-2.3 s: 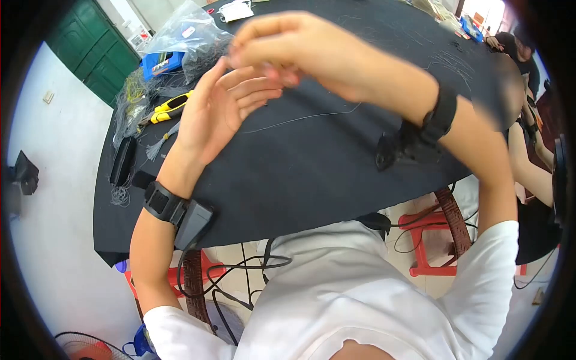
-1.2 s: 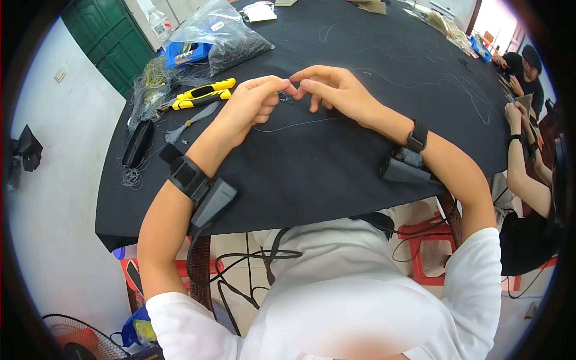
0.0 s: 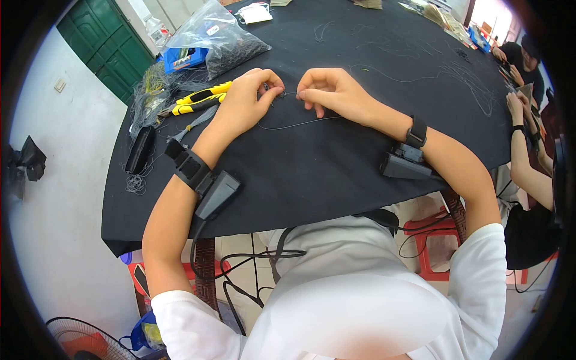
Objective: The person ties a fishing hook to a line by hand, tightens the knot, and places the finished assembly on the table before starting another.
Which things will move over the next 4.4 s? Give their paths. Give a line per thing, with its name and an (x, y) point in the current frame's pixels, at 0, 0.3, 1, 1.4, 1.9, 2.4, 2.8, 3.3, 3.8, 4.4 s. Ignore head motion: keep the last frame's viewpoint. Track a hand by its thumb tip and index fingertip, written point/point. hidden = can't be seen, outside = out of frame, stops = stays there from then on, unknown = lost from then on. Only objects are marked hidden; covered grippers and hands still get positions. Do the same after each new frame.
small metal fishing hook: hidden hidden hidden hidden hidden (284, 81) (289, 85) stops
left hand: (280, 91)/(278, 88) (274, 90)/(272, 88) (268, 89)/(267, 86) (269, 88)/(268, 85) (276, 84)/(278, 77) (282, 79)/(287, 75) (285, 84)/(287, 79) (288, 87)/(290, 78) (290, 94)/(294, 86) (286, 86)/(291, 79)

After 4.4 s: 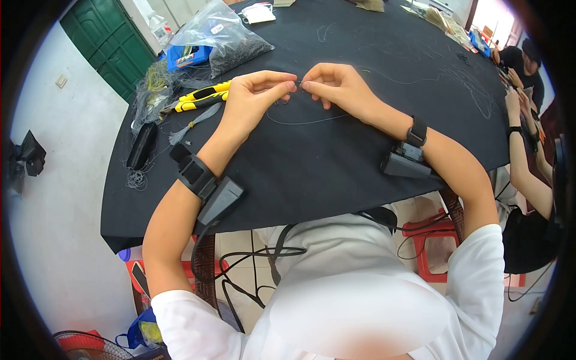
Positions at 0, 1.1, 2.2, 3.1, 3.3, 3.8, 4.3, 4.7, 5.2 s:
thin grey fishing line: (297, 123) (304, 122) (309, 118) (311, 118) (309, 121) (308, 121) (303, 121) stops
left hand: (291, 85)/(295, 78) (297, 90)/(298, 81) (274, 74)/(276, 63) (294, 81)/(302, 86) (292, 87)/(296, 93) (297, 93)/(296, 95) (295, 86)/(296, 87) stops

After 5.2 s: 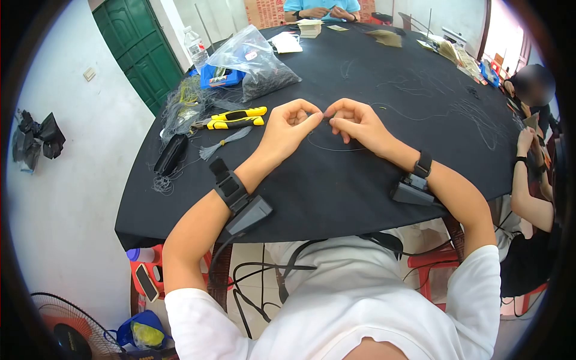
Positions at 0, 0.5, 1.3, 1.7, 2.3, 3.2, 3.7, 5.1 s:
thin grey fishing line: (326, 149) (313, 148) (340, 101) (330, 114) (328, 115) (357, 115) (342, 144) (332, 128)
small metal fishing hook: (324, 115) (325, 113) (328, 109) (328, 113) (327, 113) (334, 126) (332, 123) (330, 118)
left hand: (321, 117)/(320, 118) (325, 118)/(327, 117) (321, 108)/(325, 110) (325, 112)/(328, 113) (320, 112)/(320, 112) (331, 132)/(328, 134) (328, 124)/(326, 124) (325, 120)/(325, 120)
right hand: (331, 122)/(326, 118) (324, 134)/(319, 136) (353, 92)/(347, 96) (336, 118)/(330, 116) (336, 117)/(332, 118) (382, 81)/(381, 77) (351, 99)/(342, 86) (339, 121)/(333, 109)

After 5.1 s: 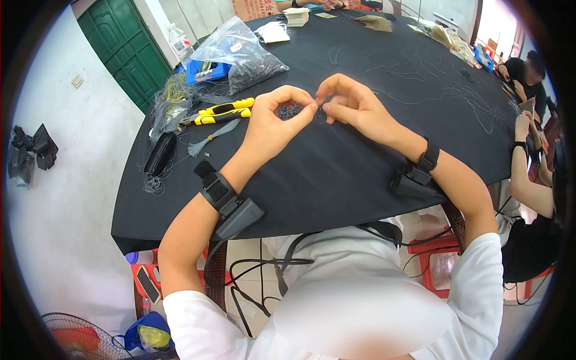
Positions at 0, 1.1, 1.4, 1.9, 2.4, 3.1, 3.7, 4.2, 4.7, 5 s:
thin grey fishing line: (320, 115) (314, 102) (316, 101) (317, 103) (325, 107) (323, 111) (317, 105) (327, 103) (323, 111) (315, 113)
small metal fishing hook: (318, 105) (307, 97) (311, 99) (312, 101) (325, 111) (321, 105) (314, 101) (332, 120) (323, 105) (317, 98)
left hand: (313, 108)/(313, 107) (304, 98)/(303, 98) (307, 99)/(306, 97) (310, 100)/(307, 100) (317, 112)/(319, 107) (314, 105)/(314, 102) (312, 100)/(310, 101) (326, 119)/(326, 116) (314, 106)/(315, 102) (310, 98)/(311, 95)
right hand: (327, 107)/(321, 96) (329, 104)/(330, 99) (331, 105)/(332, 99) (333, 106)/(333, 99) (331, 104)/(331, 99) (323, 112)/(325, 113) (328, 111)/(329, 104) (333, 95)/(334, 91) (326, 115)/(330, 116) (320, 130)/(328, 127)

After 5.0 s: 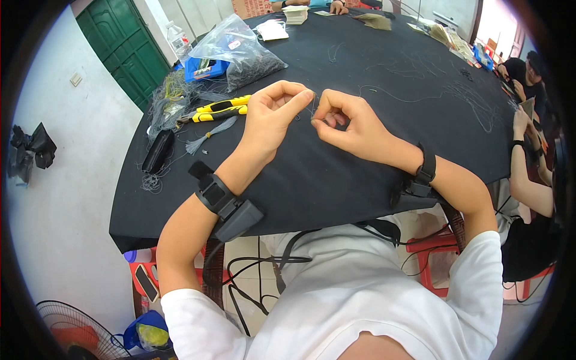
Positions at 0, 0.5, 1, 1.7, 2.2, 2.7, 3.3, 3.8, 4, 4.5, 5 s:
thin grey fishing line: (313, 110) (324, 104) (322, 104) (326, 107) (328, 106) (313, 106) (327, 108) (324, 104) (316, 101) (319, 104) (328, 102)
small metal fishing hook: (315, 94) (328, 112) (320, 98) (330, 112) (326, 104) (311, 91) (335, 118) (322, 99) (314, 90) (319, 101) (330, 112)
left hand: (308, 95)/(309, 92) (322, 114)/(324, 112) (313, 100)/(315, 97) (325, 115)/(326, 112) (321, 106)/(321, 104) (303, 94)/(306, 92) (325, 121)/(327, 117) (316, 103)/(317, 99) (306, 95)/(307, 91) (313, 104)/(312, 103) (321, 113)/(323, 112)
right hand: (318, 127)/(326, 124) (328, 99)/(329, 96) (323, 105)/(328, 107) (330, 101)/(328, 96) (328, 101)/(330, 101) (320, 120)/(326, 120) (332, 100)/(331, 94) (324, 103)/(326, 103) (320, 112)/(325, 113) (330, 106)/(332, 100) (331, 94)/(335, 91)

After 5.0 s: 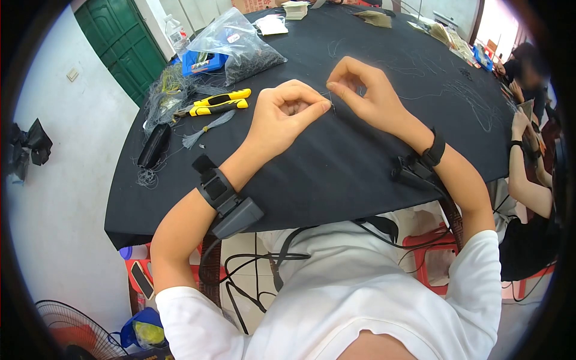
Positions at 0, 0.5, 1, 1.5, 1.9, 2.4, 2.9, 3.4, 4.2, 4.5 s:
thin grey fishing line: (329, 96) (322, 100) (314, 100) (322, 96) (330, 95) (326, 96) (322, 98) (311, 102) (314, 106) (315, 108)
small metal fishing hook: (332, 106) (322, 91) (314, 85) (320, 93) (334, 107) (325, 93) (322, 88) (313, 85) (313, 88) (314, 90)
left hand: (323, 107)/(325, 106) (316, 97)/(318, 93) (307, 84)/(307, 83) (315, 95)/(312, 95) (323, 108)/(326, 106) (320, 98)/(320, 93) (315, 91)/(317, 88) (306, 88)/(308, 83) stops
right hand: (333, 88)/(337, 85) (320, 106)/(322, 106) (318, 110)/(320, 113) (329, 95)/(330, 90) (334, 87)/(335, 82) (327, 93)/(326, 93) (318, 103)/(319, 109) (316, 114)/(309, 115) (321, 98)/(314, 100) (320, 100)/(314, 101)

